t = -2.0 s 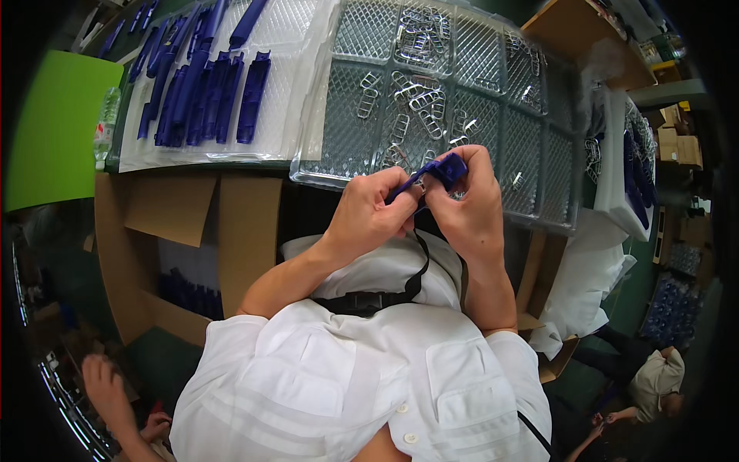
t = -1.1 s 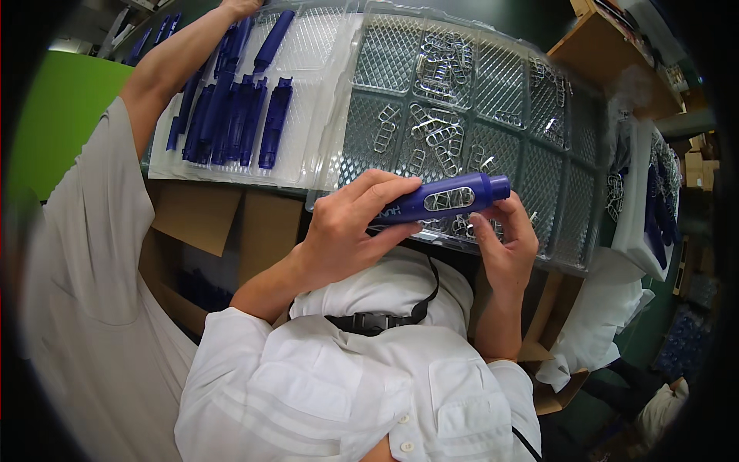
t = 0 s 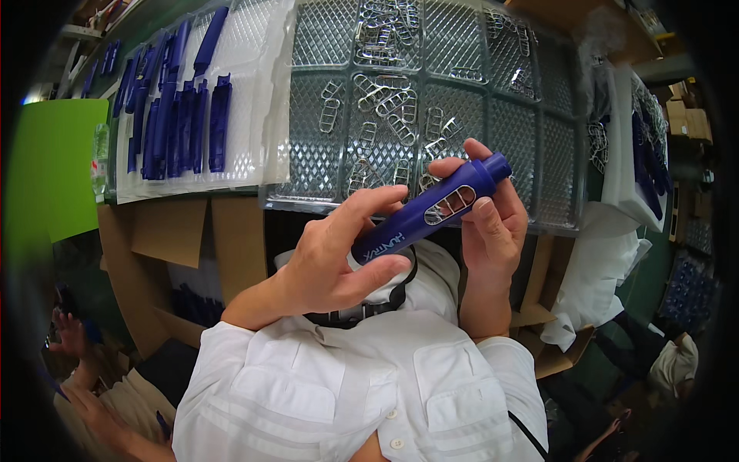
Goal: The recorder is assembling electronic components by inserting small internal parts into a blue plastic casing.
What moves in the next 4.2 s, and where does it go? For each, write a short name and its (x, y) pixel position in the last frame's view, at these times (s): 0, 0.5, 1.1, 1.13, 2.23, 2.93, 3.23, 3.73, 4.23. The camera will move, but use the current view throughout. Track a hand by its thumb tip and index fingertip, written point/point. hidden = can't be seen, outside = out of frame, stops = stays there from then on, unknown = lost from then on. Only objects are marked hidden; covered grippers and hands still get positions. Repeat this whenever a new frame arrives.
blue plastic casing: (430, 209) (413, 203) outside outside outside outside outside (353, 110) (333, 231)
chrome oval button frame: (449, 204) (432, 191) outside outside hidden hidden hidden (409, 154) (356, 237)
left hand: (405, 257)/(405, 193) (381, 241)/(394, 194) (320, 3)/outside outside outside outside outside (301, 156)/(291, 127) (278, 267)/(275, 223)
right hand: (485, 197)/(467, 143) (468, 177)/(446, 134) (462, 178)/(466, 138) (460, 179)/(463, 141) (478, 192)/(478, 166) (485, 180)/(481, 159) (480, 180)/(478, 157) (459, 177)/(434, 94) (388, 214)/(395, 156)

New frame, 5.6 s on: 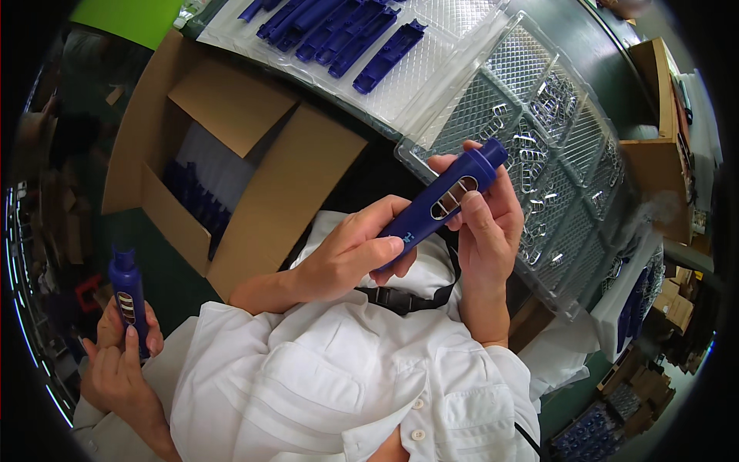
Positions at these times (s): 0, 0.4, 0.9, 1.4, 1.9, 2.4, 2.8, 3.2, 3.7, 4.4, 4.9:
blue plastic casing: (439, 206) (440, 202) (443, 200) (437, 194) (449, 185) (454, 177) (433, 189) (413, 204) (474, 216) (434, 200) (444, 201)
chrome oval button frame: (454, 198) (446, 205) (442, 208) (450, 188) (459, 192) (462, 181) (435, 189) (537, 263) (664, 311) hidden hidden
left hand: (398, 241)/(419, 225) (413, 224)/(424, 225) (412, 223)/(425, 222) (412, 202)/(428, 215) (427, 207)/(428, 193) (332, 119)/(341, 108) (400, 158)/(393, 161) (399, 196)/(415, 173) (472, 217)/(482, 192) (424, 177)/(446, 185) (435, 190)/(460, 187)
right hand: (471, 191)/(470, 143) (461, 206)/(476, 153) (451, 209)/(476, 158) (466, 185)/(471, 143) (447, 191)/(469, 154) (452, 178)/(470, 151) (442, 205)/(442, 190) (541, 270)/(544, 256) (664, 310)/(666, 311) (544, 198)/(554, 184) (546, 199)/(553, 184)

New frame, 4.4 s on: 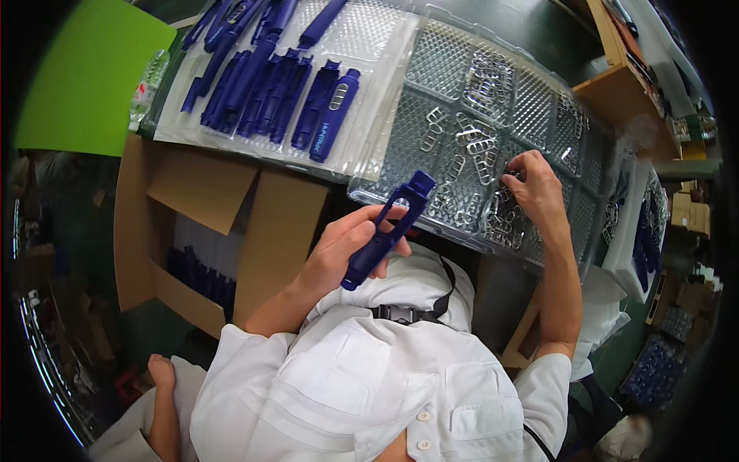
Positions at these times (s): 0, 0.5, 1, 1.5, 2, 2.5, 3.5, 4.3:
blue plastic casing: (388, 231) (368, 229) (371, 176) (411, 149) (407, 183) (414, 204) (429, 214) (418, 237)
chrome oval button frame: (508, 177) (484, 176) (477, 146) (489, 77) (426, 154) (405, 203) (424, 214) (432, 237)
left hand: (367, 218)/(399, 211) (384, 223)/(411, 209) (382, 208)/(410, 193) (396, 181)/(424, 173) (397, 216)/(421, 182) (401, 227)/(422, 199) (428, 216)/(428, 224) (405, 261)/(406, 213)
right hand: (508, 178)/(514, 160) (510, 179)/(512, 162) (515, 180)/(514, 172) (542, 177)/(537, 164) (474, 198)/(481, 180) (446, 202)/(453, 192) (437, 203)/(449, 181) (459, 223)/(460, 193)

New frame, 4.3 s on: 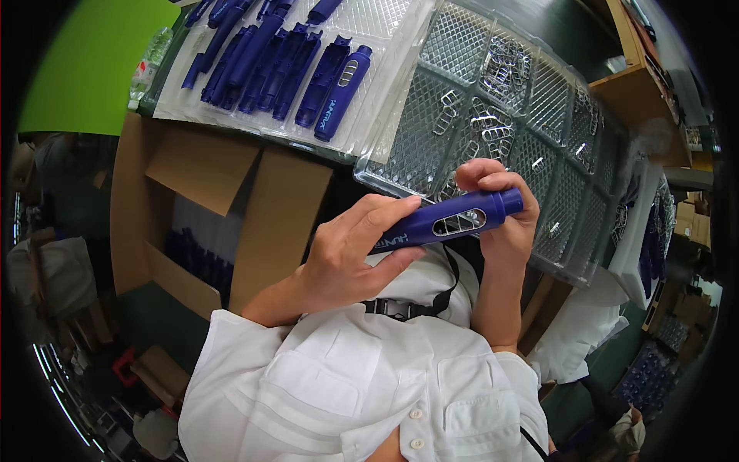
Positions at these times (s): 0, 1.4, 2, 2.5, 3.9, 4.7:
blue plastic casing: (443, 221) (425, 208) (249, 338) (238, 283) (58, 245) (58, 245)
chrome oval button frame: (458, 222) (438, 207) (233, 350) (238, 277) (46, 249) (46, 249)
left hand: (416, 250)/(422, 196) (403, 240)/(391, 206) (357, 234)/(375, 229) (264, 272)/(255, 216) (93, 318)/(81, 261) (345, 120)/(321, 117)
right hand: (477, 213)/(480, 181) (464, 206)/(455, 154) (397, 235)/(405, 136) (383, 183)/(377, 109) (408, 208)/(399, 188) (419, 223)/(409, 199)

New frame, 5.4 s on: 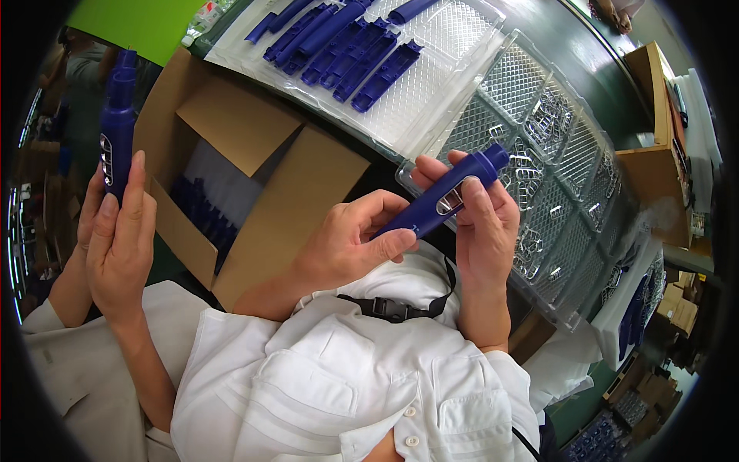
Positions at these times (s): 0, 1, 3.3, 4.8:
blue plastic casing: (440, 200) (426, 220) (452, 203) (429, 204)
chrome oval button frame: (451, 199) (438, 211) (457, 209) (439, 223)
left hand: (413, 234)/(411, 215) (419, 229)/(430, 228) (423, 207)/(426, 206) (418, 187)/(434, 200)
right hand: (476, 177)/(457, 152) (456, 189)/(429, 174) (447, 203)/(454, 165) (442, 218)/(436, 206)

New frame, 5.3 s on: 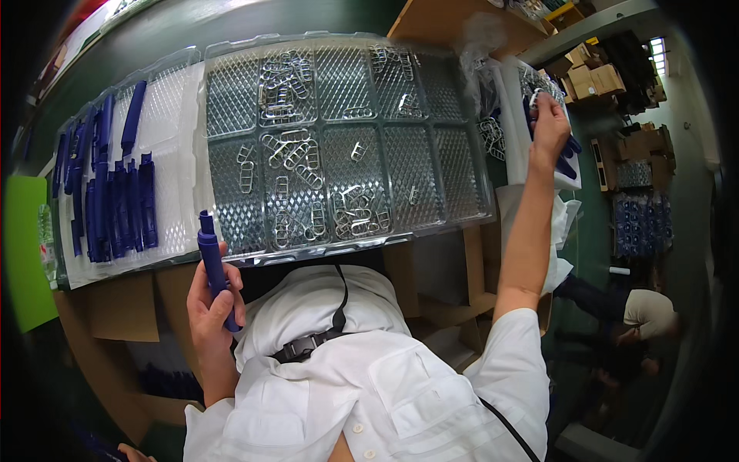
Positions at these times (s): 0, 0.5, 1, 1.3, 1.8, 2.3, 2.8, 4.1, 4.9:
blue plastic casing: (216, 271) (219, 259) (220, 267) (231, 257) (256, 255) (252, 258) (252, 255) (270, 292) (265, 270)
chrome oval button frame: hidden hidden (296, 157) (311, 173) (246, 257) (245, 261) (251, 266) (276, 282) (271, 260)
left hand: (218, 284)/(226, 245) (217, 271)/(214, 231) (203, 272)/(234, 243) (207, 262)/(236, 232) (250, 280)/(256, 238) (250, 278)/(257, 245) (255, 280)/(259, 255) (282, 319)/(242, 294) (284, 303)/(240, 278)
right hand: (544, 92)/(541, 92) (353, 130)/(345, 118) (313, 161)/(305, 154) (307, 176)/(293, 133) (261, 243)/(250, 234) (254, 242)/(248, 237) (255, 237)/(248, 213) (300, 258)/(267, 216) (287, 223)/(256, 192)

